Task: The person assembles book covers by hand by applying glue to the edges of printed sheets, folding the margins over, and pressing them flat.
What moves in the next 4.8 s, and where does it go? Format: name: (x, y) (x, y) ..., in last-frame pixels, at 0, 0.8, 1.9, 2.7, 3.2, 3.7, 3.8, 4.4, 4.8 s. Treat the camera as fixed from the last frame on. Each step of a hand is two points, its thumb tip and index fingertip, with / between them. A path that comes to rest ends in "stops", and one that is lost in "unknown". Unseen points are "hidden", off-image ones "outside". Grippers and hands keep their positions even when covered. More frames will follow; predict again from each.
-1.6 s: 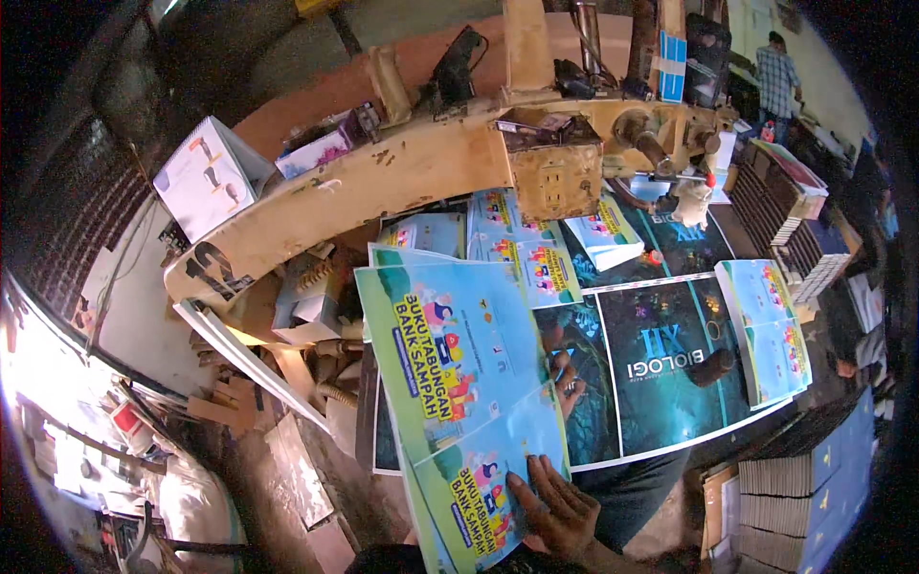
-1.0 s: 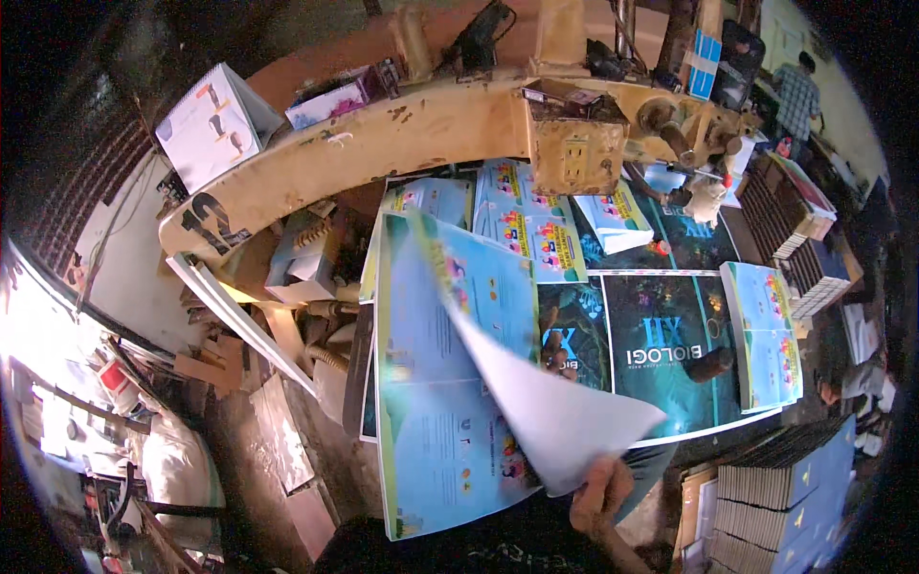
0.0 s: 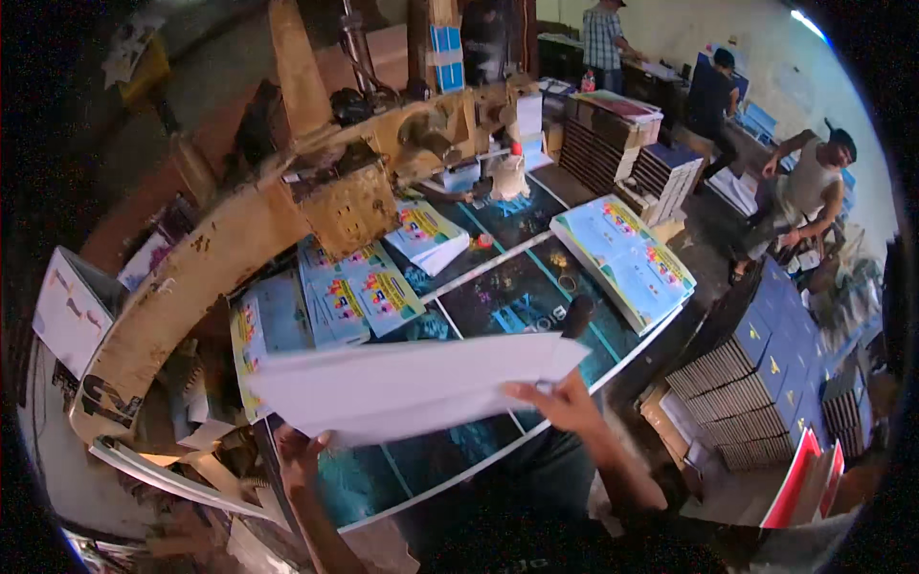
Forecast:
bunch of blue printed cover sheets: (416, 385) (433, 403) (438, 396) (448, 436) (454, 437) (445, 436) (446, 436) (451, 439) (444, 429)
left hand: (318, 431)/(299, 402) (364, 428)/(336, 406) (353, 438)/(337, 429) (369, 464)/(364, 478) (395, 489)/(365, 456) (411, 519)/(382, 465) (410, 519)/(382, 465) (383, 501)/(369, 468) (375, 476)/(358, 461)
right hand: (512, 383)/(508, 364) (508, 380)/(521, 341) (544, 386)/(555, 370) (530, 395)/(535, 393) (530, 395)/(536, 392) (541, 455)/(524, 401) (547, 470)/(525, 410) (552, 440)/(525, 407) (530, 415)/(525, 399)

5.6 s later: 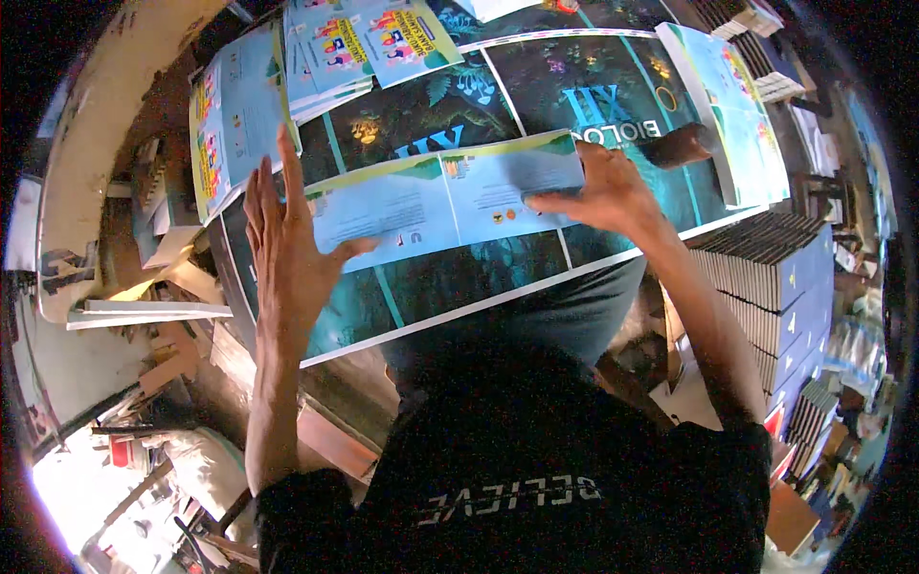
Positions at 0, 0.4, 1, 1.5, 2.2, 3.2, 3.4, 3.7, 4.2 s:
bunch of blue printed cover sheets: (448, 198) (447, 199) (451, 196) (441, 198) (452, 190) (448, 196) (446, 192) (448, 181) (469, 178)
brown cylindrical pressing tool: (679, 146) (679, 146) (675, 149) (624, 173) (500, 237) (580, 223) (605, 208) (570, 219) (367, 268)
left hand: (372, 230)/(295, 142) (451, 161)/(421, 107) (456, 154)/(420, 101) (446, 163)/(410, 98) (499, 163)/(489, 105) (535, 158)/(528, 100) (534, 157)/(525, 96) (544, 162)/(534, 97) (560, 143)/(532, 87)
right hand: (534, 205)/(566, 155) (539, 199)/(558, 145) (688, 89)/(677, 122) (433, 219)/(423, 196) (501, 158)/(527, 220) (594, 138)/(600, 211) (629, 129)/(626, 214) (579, 134)/(596, 197) (362, 209)/(420, 215)

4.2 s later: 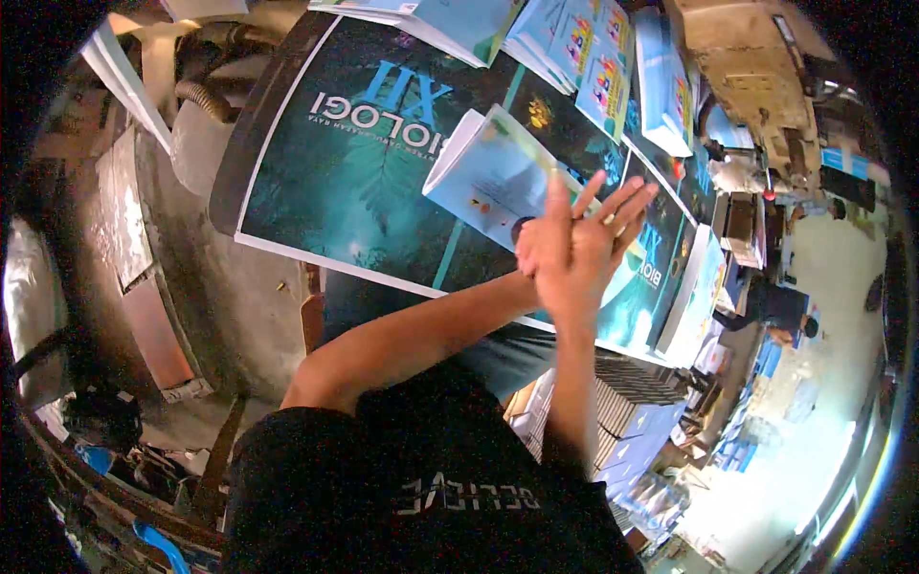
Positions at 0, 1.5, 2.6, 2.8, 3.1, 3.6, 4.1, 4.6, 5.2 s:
bunch of blue printed cover sheets: (543, 212) (569, 212) (525, 212) (517, 215) (508, 214) (516, 203) (550, 223) (569, 183) (501, 214)
brown cylindrical pressing tool: (526, 234) (424, 176) hidden hidden (595, 292) (620, 306) (655, 300) stops
left hand: (624, 249)/(648, 210) (604, 204)/(602, 134) (526, 142)/(536, 87) (543, 163)/(558, 127) (558, 197)/(574, 150) (560, 198)/(575, 145) (542, 252)/(551, 205) (516, 192)/(517, 153) (452, 164)/(457, 165)
right hand: (562, 192)/(552, 224) (476, 133)/(485, 195) (552, 195)/(532, 241) (548, 222)/(538, 215) (628, 265)/(592, 308) (654, 279)/(615, 299) (688, 268)/(663, 281) (626, 329)/(632, 283) (567, 268)/(577, 271)

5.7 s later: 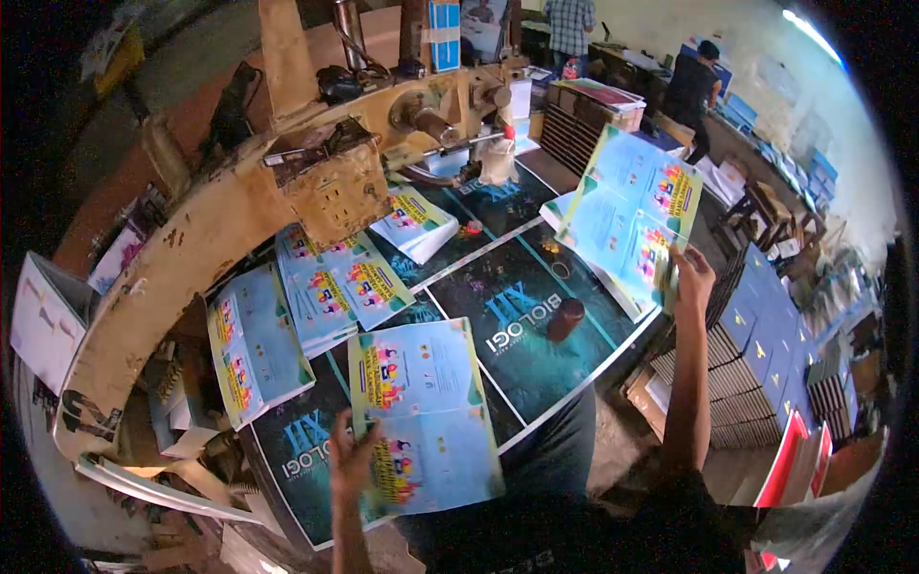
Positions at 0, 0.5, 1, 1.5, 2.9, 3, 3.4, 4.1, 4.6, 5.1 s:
bunch of blue printed cover sheets: (422, 416) (377, 441) (384, 439) (382, 463) (256, 357) (245, 351) (255, 341) stops
single blue printed cover sheet: (632, 212) (612, 253) stops
left hand: (377, 428)/(364, 410) (386, 407)/(396, 366) (407, 525)/(415, 521) (366, 551)/(361, 539) (236, 440)/(239, 433) (229, 420)/(233, 412) (227, 416)/(218, 406) (254, 371)/(229, 362) (428, 327)/(432, 346) (449, 328)/(436, 350)
right hand: (668, 244)/(671, 241) (513, 341)/(512, 331) (448, 389)/(446, 377) (426, 405)/(421, 359) (416, 423)/(417, 415) (448, 397)/(452, 391) (453, 397)/(457, 390) (438, 404)/(441, 393) (459, 408)/(462, 393) (472, 86)/(468, 50)

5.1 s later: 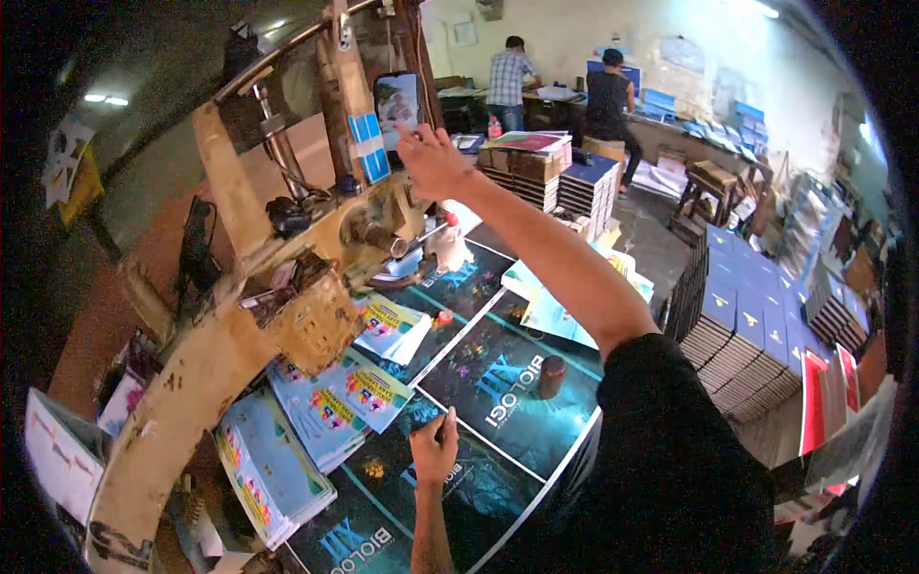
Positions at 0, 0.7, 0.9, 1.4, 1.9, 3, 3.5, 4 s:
left hand: (454, 411)/(448, 434) (461, 410)/(456, 427) (475, 418)/(466, 430) (475, 422)/(464, 434) (475, 424)/(461, 438) (472, 423)/(458, 438) (477, 432)/(462, 438) (472, 438)/(462, 437)
right hand: (419, 179)/(407, 144) (454, 565)/(408, 549) outside/(408, 573) outside outside outside (484, 487)/(443, 483) (467, 498)/(462, 474)

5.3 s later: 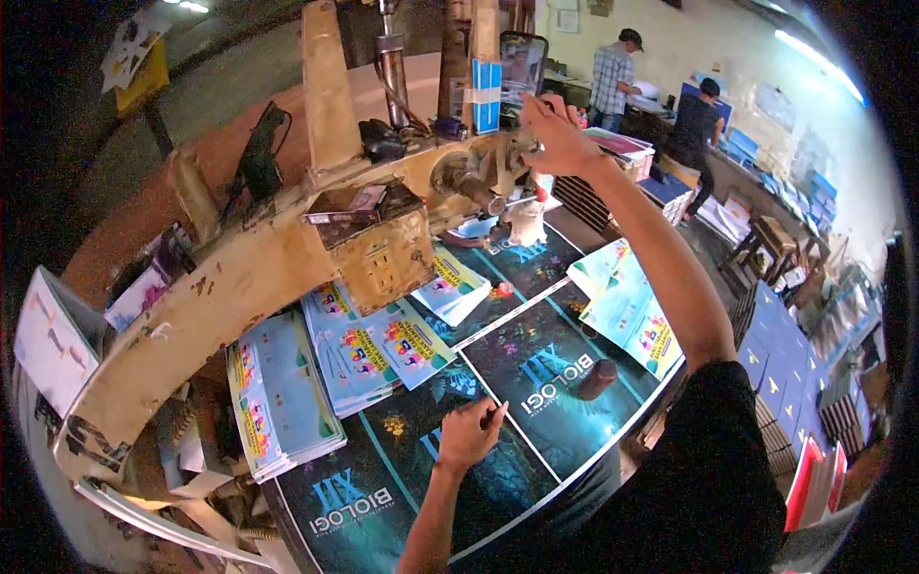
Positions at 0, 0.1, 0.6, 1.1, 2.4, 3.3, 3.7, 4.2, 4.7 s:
single blue printed cover sheet: (632, 316) (632, 316) (632, 316) (632, 316) (651, 284) (666, 292) stops
right hand: (530, 152)/(524, 103) (530, 149)/(527, 102) (532, 121)/(546, 75) (519, 113)/(534, 57) (681, 322)/(662, 316) (679, 350)/(667, 335) (654, 365)/(665, 343) stops

